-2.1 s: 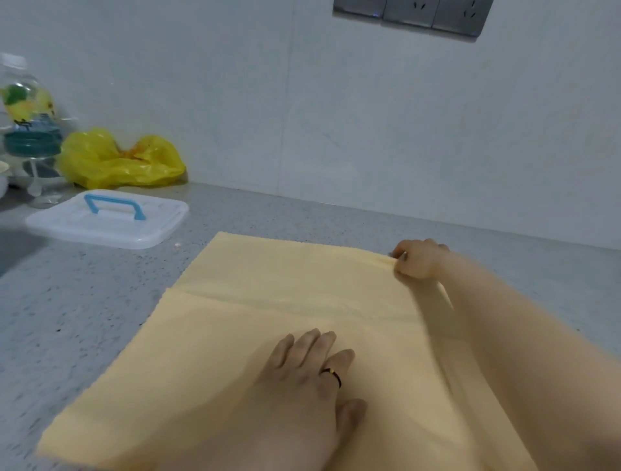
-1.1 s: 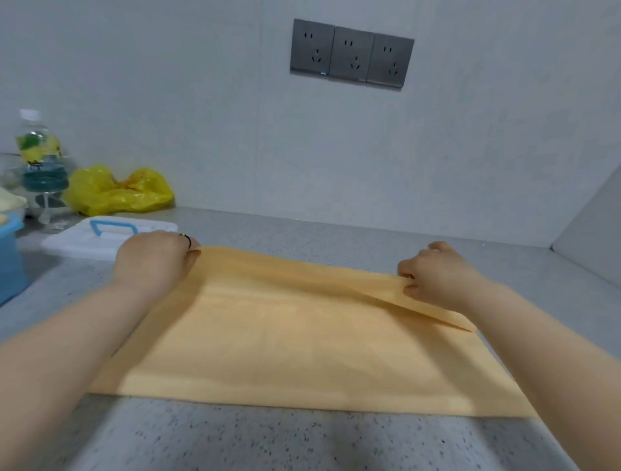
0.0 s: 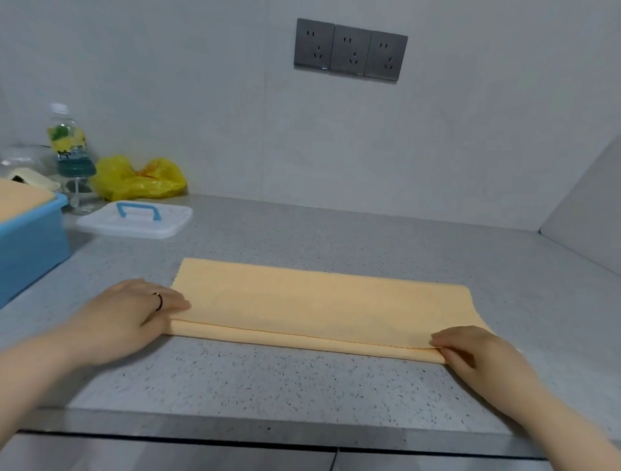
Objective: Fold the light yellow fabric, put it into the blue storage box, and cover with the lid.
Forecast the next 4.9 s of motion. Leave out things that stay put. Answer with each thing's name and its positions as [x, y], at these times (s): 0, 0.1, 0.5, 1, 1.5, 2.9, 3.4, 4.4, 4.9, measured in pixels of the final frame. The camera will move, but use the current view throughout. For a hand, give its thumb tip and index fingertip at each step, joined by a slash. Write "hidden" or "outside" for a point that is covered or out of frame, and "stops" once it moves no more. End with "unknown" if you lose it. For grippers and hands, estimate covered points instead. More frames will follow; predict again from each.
light yellow fabric: [320, 309] [321, 308] [319, 310] [315, 316] [311, 318] [332, 322] [338, 319] [356, 310] [346, 316]
left hand: [174, 304]/[200, 291] [185, 295]/[211, 281] [298, 277]/[300, 254] [301, 292]/[296, 270] [284, 285]/[277, 262] [213, 270]/[204, 264] [186, 279]/[178, 286] [288, 209]/[272, 210] [224, 222]/[220, 230]
right hand: [439, 353]/[426, 345] [439, 353]/[425, 345] [451, 375]/[436, 361] [315, 276]/[314, 262] [343, 287]/[362, 270] [265, 311]/[273, 273] [264, 316]/[272, 274] [276, 360]/[263, 328] [258, 336]/[257, 288]

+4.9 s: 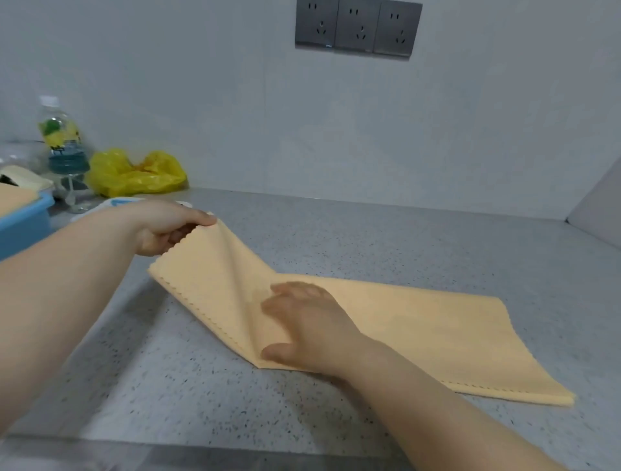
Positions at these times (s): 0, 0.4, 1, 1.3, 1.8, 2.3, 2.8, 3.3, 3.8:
light yellow fabric: [354, 325] [357, 330] [402, 342] [401, 345] [396, 339] [410, 337] [414, 346] [402, 343] [398, 346]
left hand: [217, 222]/[212, 232] [259, 217]/[246, 222] [382, 287]/[372, 287] [385, 276]/[387, 292] [337, 309]/[333, 279] [338, 311]/[330, 282] [351, 334]/[345, 291] [354, 379]/[347, 309] [385, 378]/[373, 310]
right hand: [256, 349]/[256, 294] [255, 355]/[261, 280] [385, 304]/[389, 278] [389, 304]/[390, 276] [396, 296]/[394, 273] [333, 287]/[327, 280] [350, 304]/[360, 278] [401, 293]/[410, 310] [391, 332]/[411, 345]

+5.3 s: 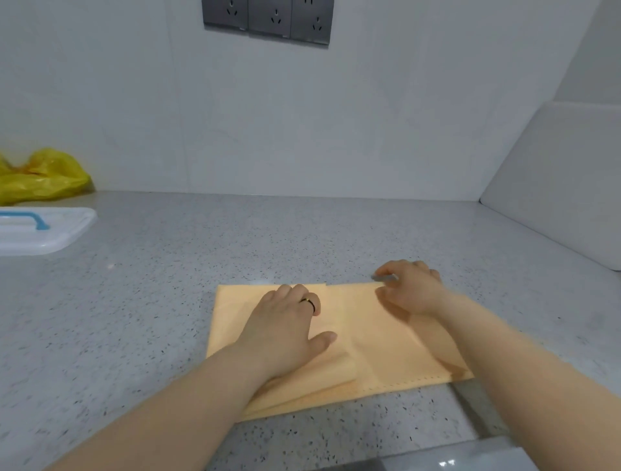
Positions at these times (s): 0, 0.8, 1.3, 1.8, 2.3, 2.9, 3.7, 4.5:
light yellow fabric: [340, 340] [358, 330] [284, 343] [278, 341] [292, 355] [291, 344] [269, 340] [283, 408]
left hand: [339, 323]/[323, 301] [347, 360]/[329, 288] [216, 310]/[230, 294] [234, 317]/[224, 285] [295, 300]/[295, 279] [280, 303]/[277, 274] [234, 309]/[214, 296] outside/[231, 413]
right hand: [378, 286]/[369, 272] [384, 228]/[382, 235] [253, 238]/[258, 256] [292, 282]/[295, 280] [299, 305]/[303, 280] [307, 324]/[319, 286] [238, 449]/[252, 403] [363, 444]/[358, 459]

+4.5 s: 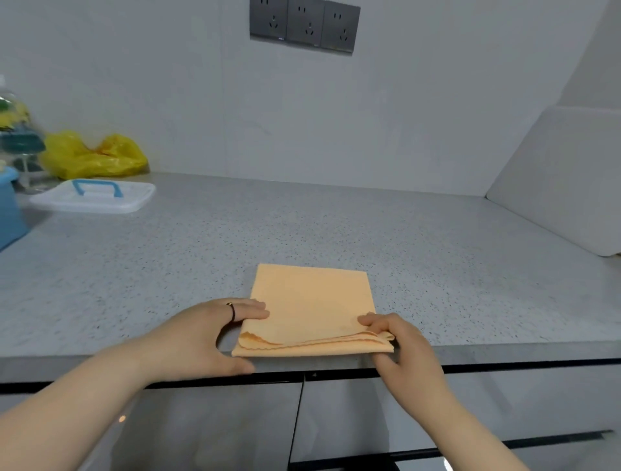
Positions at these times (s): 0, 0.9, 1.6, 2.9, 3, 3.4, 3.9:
light yellow fabric: [312, 309] [309, 288] [315, 294] [306, 303] [306, 303] [277, 281] [79, 223]
left hand: [258, 365]/[278, 306] [266, 278]/[253, 254] [308, 275]/[304, 245] [298, 288]/[294, 276] [297, 291]/[290, 279] [270, 262]/[260, 251] [51, 202]/[34, 194]
right hand: [367, 343]/[363, 339] [357, 277]/[368, 260] [353, 272]/[355, 262] [320, 291]/[331, 256] [319, 293]/[341, 251] [310, 254]/[311, 253] [140, 188]/[127, 188]

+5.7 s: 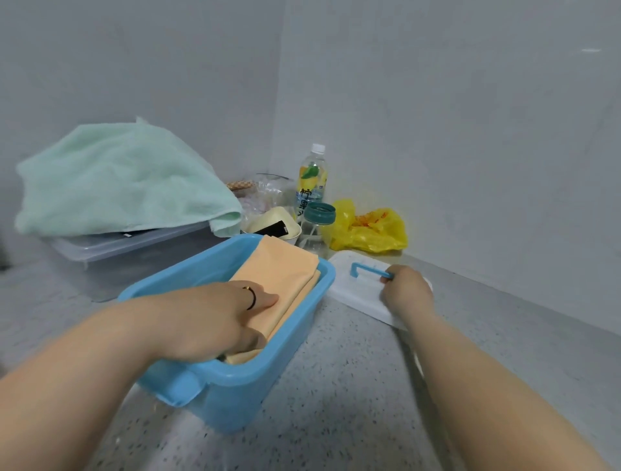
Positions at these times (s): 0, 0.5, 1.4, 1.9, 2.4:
translucent white lid with blue handle: [371, 285] [301, 213] [236, 296] [236, 295] [238, 287]
left hand: [270, 319]/[287, 277] [255, 300]/[252, 316] [173, 279]/[159, 236] [168, 285]/[158, 244] [181, 274]/[164, 239]
right hand: [390, 278]/[385, 274] [329, 205]/[326, 206] [269, 250]/[239, 267] [262, 239]/[243, 204] [255, 241]/[260, 206]

